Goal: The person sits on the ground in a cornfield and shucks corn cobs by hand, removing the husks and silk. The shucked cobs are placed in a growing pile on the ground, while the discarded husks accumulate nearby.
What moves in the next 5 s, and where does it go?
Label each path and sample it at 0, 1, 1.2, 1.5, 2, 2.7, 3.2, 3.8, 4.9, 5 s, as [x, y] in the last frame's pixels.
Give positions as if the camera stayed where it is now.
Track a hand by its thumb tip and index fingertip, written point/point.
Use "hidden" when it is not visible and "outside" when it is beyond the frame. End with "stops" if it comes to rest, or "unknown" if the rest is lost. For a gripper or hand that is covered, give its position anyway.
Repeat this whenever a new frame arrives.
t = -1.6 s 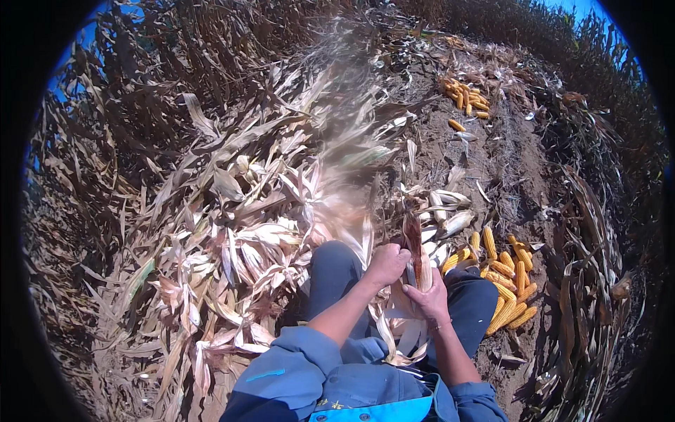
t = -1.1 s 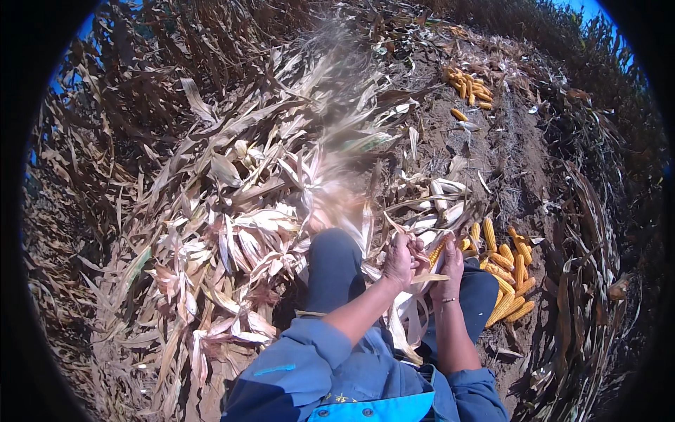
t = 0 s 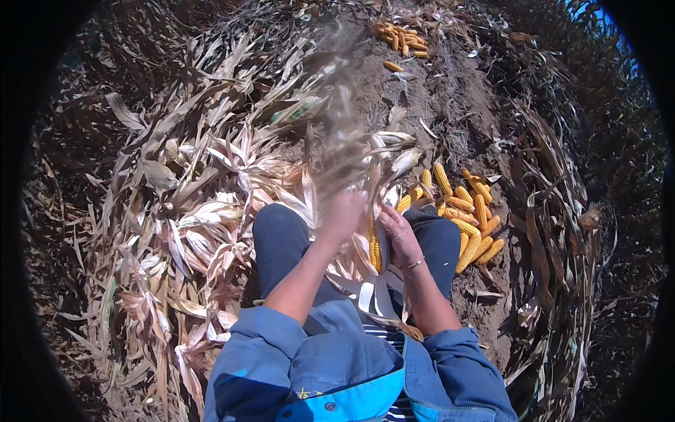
yellow corn cob: [374, 245] [420, 211] [423, 210] [420, 210] [401, 217] [386, 177] [403, 185] [403, 204] [382, 201] [383, 201]
pinkish corn husk: hidden [357, 219] [352, 225] [344, 226] [327, 228] [296, 198] [304, 191] [317, 213] [360, 254] [361, 255]
left hand: [369, 192]/[366, 206] [322, 188]/[331, 187] [320, 202]/[316, 202] [366, 211]/[374, 183] [384, 239]/[379, 217] [350, 199]/[358, 176] [363, 197]/[373, 179] [362, 223]/[371, 200] [377, 241]/[375, 198] [384, 235]/[380, 203]
right hand: [381, 213]/[371, 205] [447, 191]/[439, 190] [444, 189]/[442, 189] [425, 193]/[441, 188] [405, 204]/[409, 196] outside [539, 385]/[509, 378] [444, 182]/[437, 185] [425, 192]/[416, 191] [425, 194]/[416, 195]

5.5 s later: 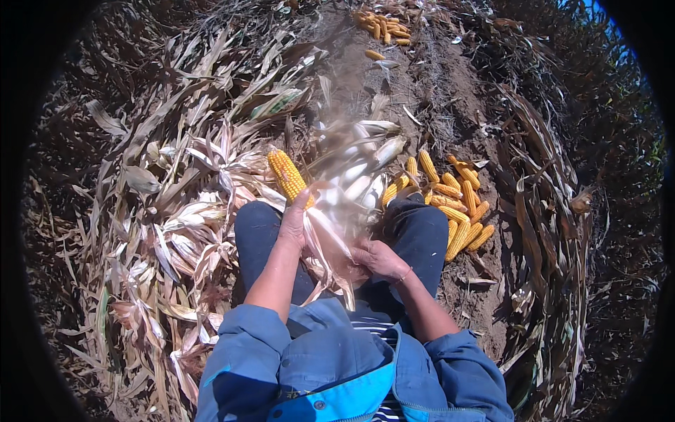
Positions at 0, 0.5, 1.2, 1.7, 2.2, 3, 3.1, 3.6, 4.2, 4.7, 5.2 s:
yellow corn cob: [289, 179] [384, 194] [392, 208] [404, 199] [421, 206] [488, 236] [491, 236] [455, 254] hidden hidden hidden
pinkish corn husk: [327, 245] [333, 230] [321, 236] [326, 237] [328, 221] [195, 148] [185, 162] [221, 168] stops
large ear of corn: hidden hidden hidden hidden hidden [373, 195] [373, 195] [373, 195] [373, 195] [373, 195] [350, 192]
left hand: [307, 187]/[316, 189] [354, 222]/[360, 190] [358, 229]/[359, 212] [371, 223]/[368, 209] [381, 242]/[376, 235] [220, 153]/[200, 134] [209, 167]/[185, 144] [279, 132]/[273, 120] [323, 155]/[327, 148] [330, 162]/[333, 155] [341, 168]/[342, 149]
right hand: [347, 251]/[346, 251] [376, 182]/[394, 175] [393, 195]/[406, 186] [389, 194]/[396, 190] [419, 191]/[415, 192] [502, 232]/[494, 224] [502, 230]/[496, 224] [419, 178]/[418, 180] [355, 231]/[357, 227] [358, 217]/[359, 218] [369, 145]/[367, 142]

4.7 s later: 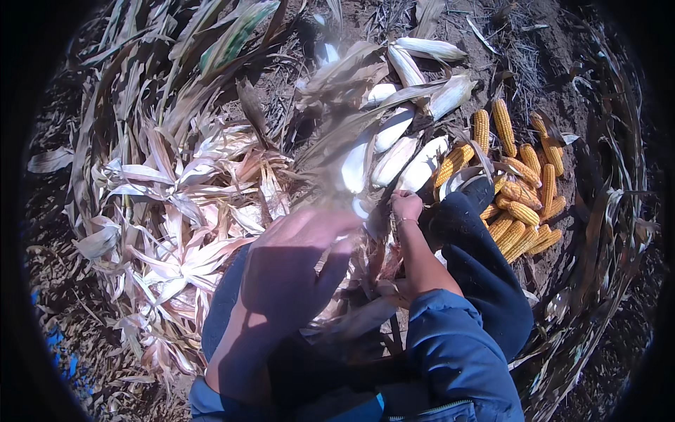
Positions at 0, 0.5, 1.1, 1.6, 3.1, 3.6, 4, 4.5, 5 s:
large ear of corn: [424, 164] [386, 159] [339, 155] [339, 166] [361, 162] [467, 107] [331, 146] [310, 167] [323, 194]
left hand: [341, 244]/[347, 222] [368, 233]/[370, 176] [258, 230]/[242, 193] [263, 224]/[256, 191] [301, 166]/[303, 148] [290, 176]/[259, 146] [285, 168]/[284, 135] [270, 173]/[267, 192] [259, 165]/[279, 160]
right hand: [393, 193]/[394, 193] [434, 150]/[429, 140] [364, 180]/[368, 162] [342, 196]/[357, 177] [359, 194]/[353, 166] [452, 124]/[463, 102] [349, 206]/[364, 135] [341, 223]/[339, 156] [305, 259]/[322, 165]

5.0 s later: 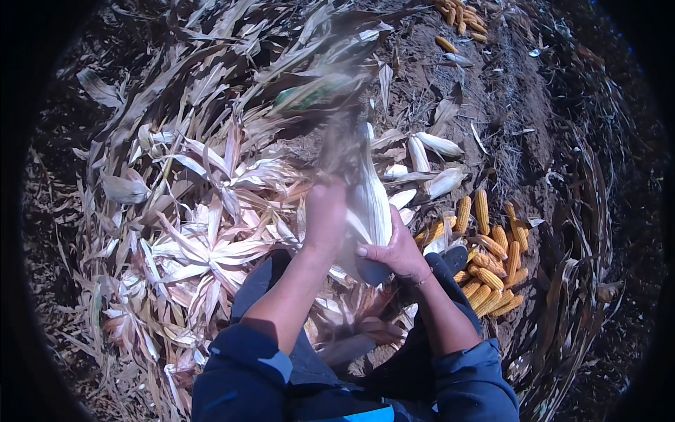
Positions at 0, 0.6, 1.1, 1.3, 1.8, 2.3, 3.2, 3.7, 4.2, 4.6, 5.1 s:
large ear of corn: [369, 216] [459, 196] [411, 199] [411, 207] [418, 217] [371, 204] [299, 183] [372, 216] [369, 213] [341, 202] [298, 192]
white corn husk: hidden [381, 229] [329, 242] [328, 240] [349, 262] [354, 281] [360, 235] [363, 286] [381, 258] [382, 237] [352, 215]
left hand: [339, 184]/[349, 187] [360, 213]/[358, 213] [396, 255]/[373, 202] [386, 256]/[377, 203] [411, 266]/[391, 221] [387, 216]/[383, 199] [312, 170]/[302, 159] [388, 226]/[384, 204] [394, 209]/[373, 196] [349, 187]/[329, 176] [301, 164]/[285, 158]
right hand: [358, 245]/[374, 198] [487, 185]/[472, 172] [440, 179]/[429, 169] [454, 177]/[445, 174] [459, 180]/[443, 173] [415, 183]/[404, 187] [426, 200]/[423, 206] [398, 205]/[402, 185] [399, 205]/[391, 194] [414, 209]/[405, 196] [428, 204]/[451, 182]

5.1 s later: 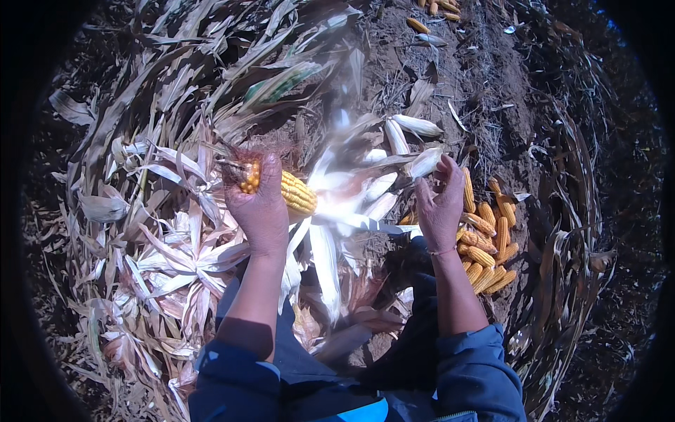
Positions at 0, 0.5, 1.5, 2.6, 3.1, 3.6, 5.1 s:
large ear of corn: [276, 187] [334, 208] [407, 166] [395, 175] [425, 175] [522, 206] [500, 203]
white corn husk: [335, 206] [354, 270] [335, 257] [334, 292] [240, 207] [269, 168] [269, 168]
unshucked corn ear with dark silk: hidden hidden hidden hidden hidden [396, 208] [363, 186]
left hand: [277, 158]/[261, 153] [290, 155]/[323, 150] [375, 243]/[373, 233] [375, 261]/[366, 249] [268, 167]/[234, 127] [315, 184]/[300, 150] [344, 170]/[328, 149]
right hand: [413, 187]/[436, 164] [339, 249]/[337, 207] [382, 205]/[384, 178] [375, 201]/[373, 186] [407, 196]/[417, 177] [496, 185]/[493, 180] [357, 239]/[363, 195]

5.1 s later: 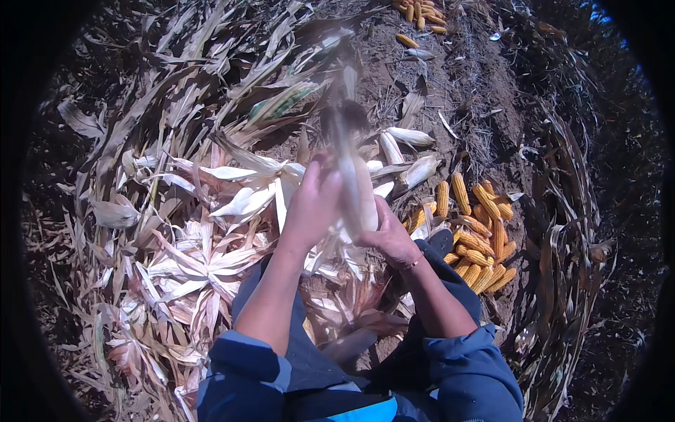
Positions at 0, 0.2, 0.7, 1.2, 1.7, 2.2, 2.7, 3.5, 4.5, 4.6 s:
unshucked corn ear with dark silk: [356, 190] [362, 207] [355, 205] [350, 207] [344, 209] [341, 213] [336, 212] [378, 216] [381, 228] [381, 229]
left hand: [338, 174]/[324, 159] [347, 187]/[345, 184] [342, 178]/[341, 186] [327, 184]/[329, 193] [314, 180]/[321, 187] [313, 173]/[312, 188] [300, 178]/[313, 176] [372, 194]/[365, 202] [382, 198]/[376, 213] [381, 200]/[376, 214]
right hand: [354, 238]/[358, 200] [359, 254]/[371, 213] [353, 242]/[365, 211] [352, 247]/[360, 216] [343, 247]/[353, 217] [342, 255]/[347, 219] [334, 254]/[343, 221] [378, 193]/[376, 201] [393, 186]/[382, 195] [401, 183]/[390, 190]

